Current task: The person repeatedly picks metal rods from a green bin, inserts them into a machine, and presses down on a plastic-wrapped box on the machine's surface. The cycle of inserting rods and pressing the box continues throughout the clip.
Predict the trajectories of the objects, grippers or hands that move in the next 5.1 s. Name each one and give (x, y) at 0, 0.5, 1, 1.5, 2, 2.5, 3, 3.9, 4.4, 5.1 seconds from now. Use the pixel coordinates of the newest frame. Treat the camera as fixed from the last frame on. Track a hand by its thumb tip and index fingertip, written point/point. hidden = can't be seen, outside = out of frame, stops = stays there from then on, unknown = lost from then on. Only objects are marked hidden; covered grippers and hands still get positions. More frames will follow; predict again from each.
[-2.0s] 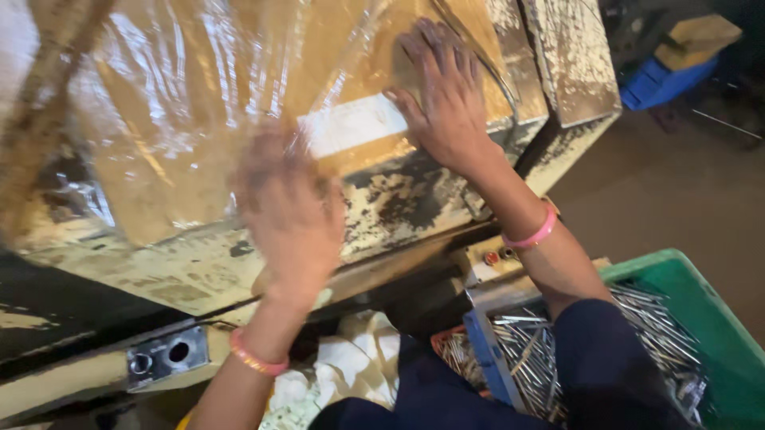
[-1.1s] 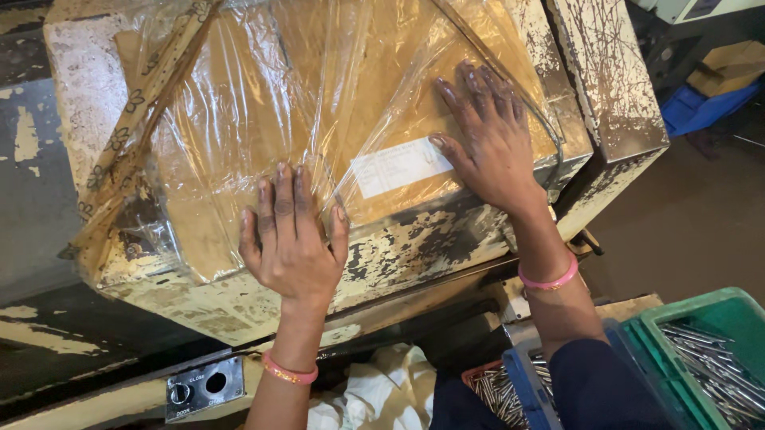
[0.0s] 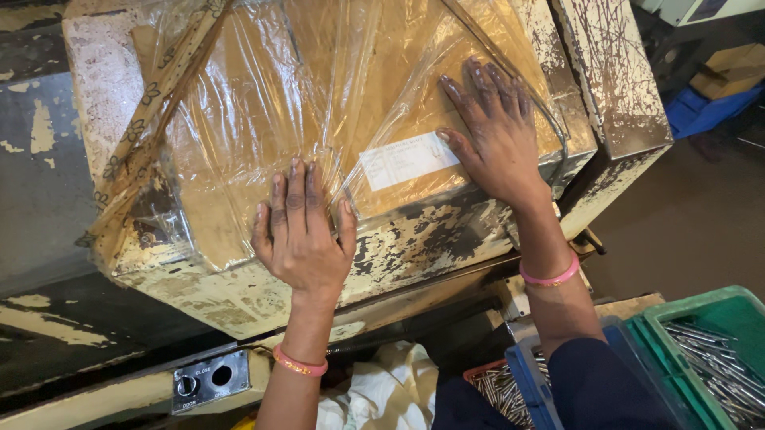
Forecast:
sliding machine door with plastic-wrapped cardboard: (329, 143) (329, 143) (329, 143) (329, 143) (329, 143) (329, 143) (329, 143) (329, 143) (329, 143) (397, 245)
left hand: (337, 194)/(309, 166) (333, 198)/(305, 170) (332, 199)/(306, 170) (330, 200)/(303, 172) (322, 202)/(297, 173) (324, 202)/(299, 173) (325, 203)/(300, 172) (315, 200)/(288, 167) (279, 200)/(238, 168) (477, 241)/(467, 205)
right hand: (441, 130)/(447, 75) (437, 133)/(444, 77) (437, 133)/(444, 78) (436, 134)/(442, 77) (431, 134)/(437, 76) (431, 134)/(438, 77) (433, 134)/(440, 77) (422, 131)/(430, 73) (399, 147)/(408, 91) (549, 392)/(545, 384)

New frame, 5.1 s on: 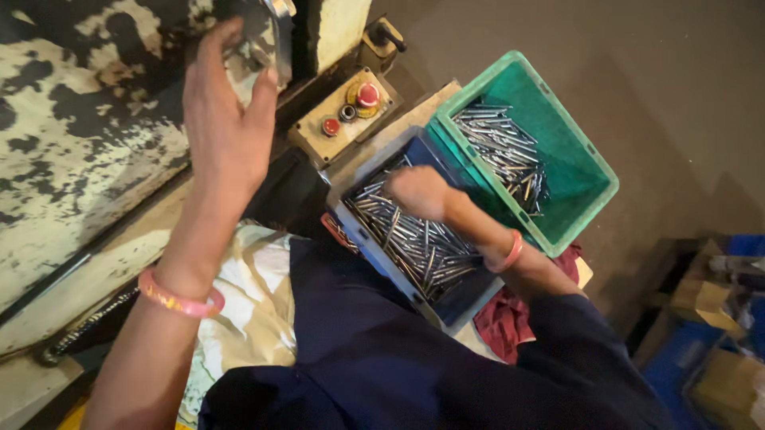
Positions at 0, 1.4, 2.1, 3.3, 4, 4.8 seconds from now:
sliding machine door with plastic-wrapped cardboard: (102, 131) outside outside outside outside outside
thin metal rod: hidden (251, 71) outside outside hidden hidden
left hand: (268, 74)/(232, 23) (25, 198)/(62, 228) (108, 283)/(129, 284) (146, 316)/(155, 314) (59, 391)/(48, 396) (95, 418)/(125, 417)
right hand: (396, 197)/(392, 192) (255, 62)/(246, 68) outside outside outside outside

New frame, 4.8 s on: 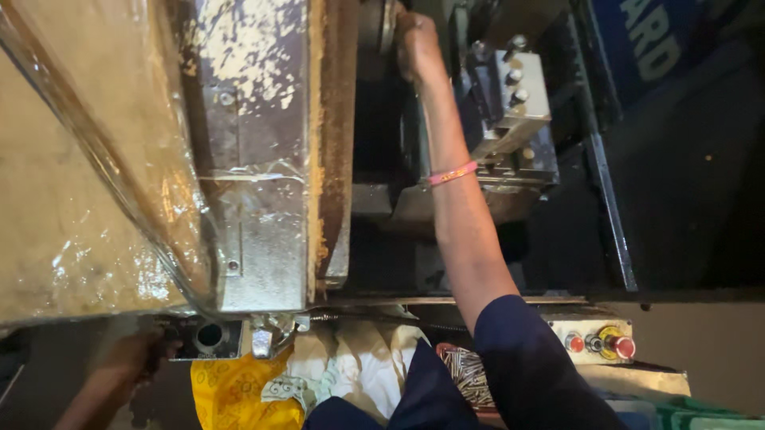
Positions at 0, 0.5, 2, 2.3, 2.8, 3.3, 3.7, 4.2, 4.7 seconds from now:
sliding machine door with plastic-wrapped cardboard: (155, 167) (155, 167) (258, 161) (326, 182) (368, 164) (398, 104) stops
left hand: (163, 329)/(174, 346) (161, 337)/(153, 326) (300, 250)/(237, 211) (421, 283)/(381, 224) (551, 295)/(540, 228) (461, 179)/(459, 113) (356, 105)/(305, 26) (364, 123)/(312, 50) (363, 120)/(317, 51)
right hand: (398, 10)/(393, 24) outside/(344, 5) (515, 280)/(519, 274) (495, 292)/(509, 286) (679, 404)/(690, 407) (605, 153)/(646, 117) (516, 79)/outside (525, 99)/(565, 19) (521, 97)/(561, 19)

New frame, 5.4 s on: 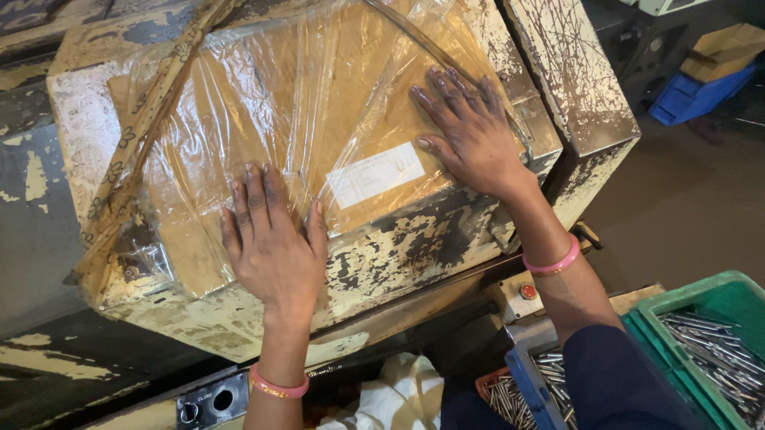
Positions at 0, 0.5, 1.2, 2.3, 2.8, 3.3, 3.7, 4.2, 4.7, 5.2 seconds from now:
left hand: (313, 200)/(266, 168) (315, 200)/(268, 170) (315, 200)/(268, 170) (313, 201)/(267, 171) (312, 201)/(267, 172) (314, 202)/(269, 171) (315, 203)/(270, 170) (311, 205)/(266, 173) (304, 206)/(258, 173) (273, 207)/(225, 182)
right hand: (419, 139)/(418, 86) (420, 140)/(421, 87) (422, 140)/(421, 85) (422, 141)/(420, 86) (420, 140)/(420, 86) (422, 140)/(422, 86) (422, 139)/(421, 85) (421, 141)/(419, 86) (414, 141)/(413, 87) (394, 145)/(394, 86)

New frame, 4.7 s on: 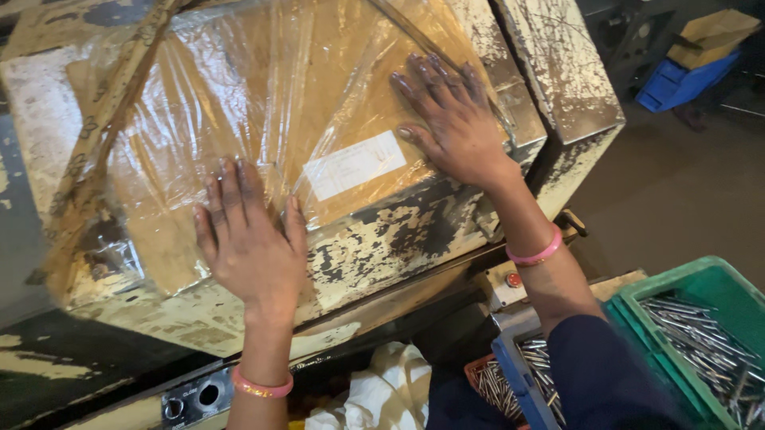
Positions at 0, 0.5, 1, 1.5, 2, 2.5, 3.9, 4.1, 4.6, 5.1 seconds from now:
sliding machine door with plastic-wrapped cardboard: (273, 156) (273, 156) (273, 156) (374, 236) (342, 223) (245, 217) (121, 240) (119, 243) (124, 249) (133, 258)
thin metal rod: hidden hidden hidden hidden hidden hidden (295, 123) (315, 131) hidden hidden
thin metal rod: hidden hidden hidden hidden hidden (564, 248) hidden hidden (292, 129) hidden
left hand: (289, 196)/(241, 163) (257, 198)/(206, 172) (381, 259)/(364, 225) (479, 211)/(471, 205) (499, 178)/(492, 180) (365, 238)/(368, 238) (318, 372)/(320, 375) (316, 378)/(318, 379) (315, 387)/(317, 393) (318, 401)/(318, 403)
right hand: (402, 129)/(399, 73) (381, 133)/(380, 72) (398, 221)/(401, 160) (559, 363)/(556, 357) (545, 337)/(547, 330) (549, 244)/(546, 246) (301, 93)/(309, 84) (324, 92)/(312, 92) (303, 85)/(291, 104) (276, 103)/(273, 117)

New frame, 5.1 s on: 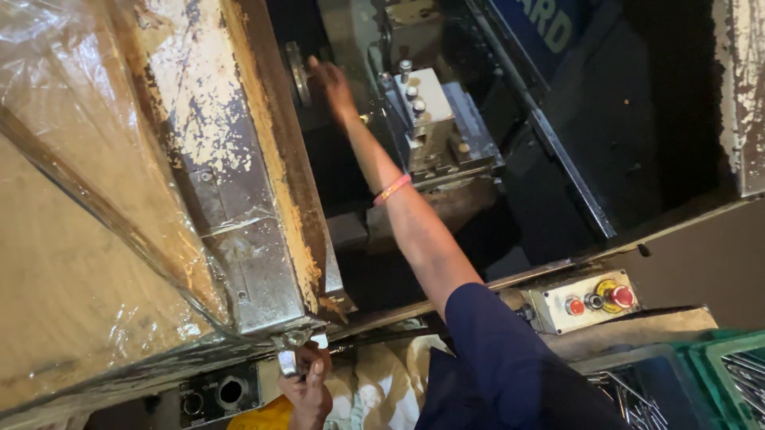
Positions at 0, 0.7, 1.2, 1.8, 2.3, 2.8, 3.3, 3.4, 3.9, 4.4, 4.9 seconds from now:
sliding machine door with plastic-wrapped cardboard: (137, 197) (195, 259) (195, 259) (195, 259) (119, 189) (237, 276) (338, 231) (349, 223) (371, 214) (361, 187) (361, 187)
left hand: (321, 361)/(320, 361) (220, 390)/(212, 408) (211, 412)/(229, 424) (206, 395)/(189, 394) (300, 330)/(275, 306) (258, 320)/(189, 309) (453, 290)/(405, 248) (491, 285)/(440, 238) (555, 271)/(543, 203) (346, 172)/(284, 118) (358, 185)/(319, 142)
right hand: (307, 37)/(301, 52) (377, 39)/(366, 42) (333, 62)/(323, 59) (298, 48)/(300, 59) (318, 88)/(322, 87) (512, 259)/(514, 252) (527, 282)/(529, 266) (561, 284)/(564, 278) (707, 300)/(708, 287) (491, 118)/(519, 45) (527, 124)/(524, 61)

